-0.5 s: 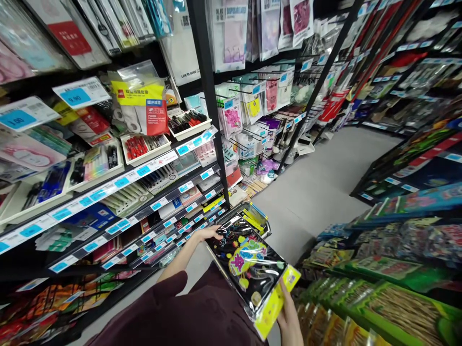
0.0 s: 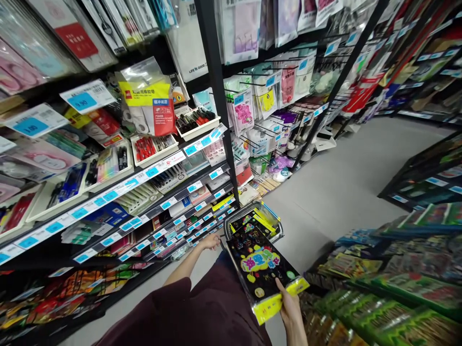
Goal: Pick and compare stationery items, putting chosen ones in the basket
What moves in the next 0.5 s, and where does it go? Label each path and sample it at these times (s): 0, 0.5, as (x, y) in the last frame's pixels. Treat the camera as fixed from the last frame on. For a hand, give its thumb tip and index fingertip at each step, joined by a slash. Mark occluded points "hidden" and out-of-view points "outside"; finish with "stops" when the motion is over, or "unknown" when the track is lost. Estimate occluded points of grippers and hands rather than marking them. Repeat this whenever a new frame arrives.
right hand: (274, 280)/(279, 279) (270, 271)/(277, 274)

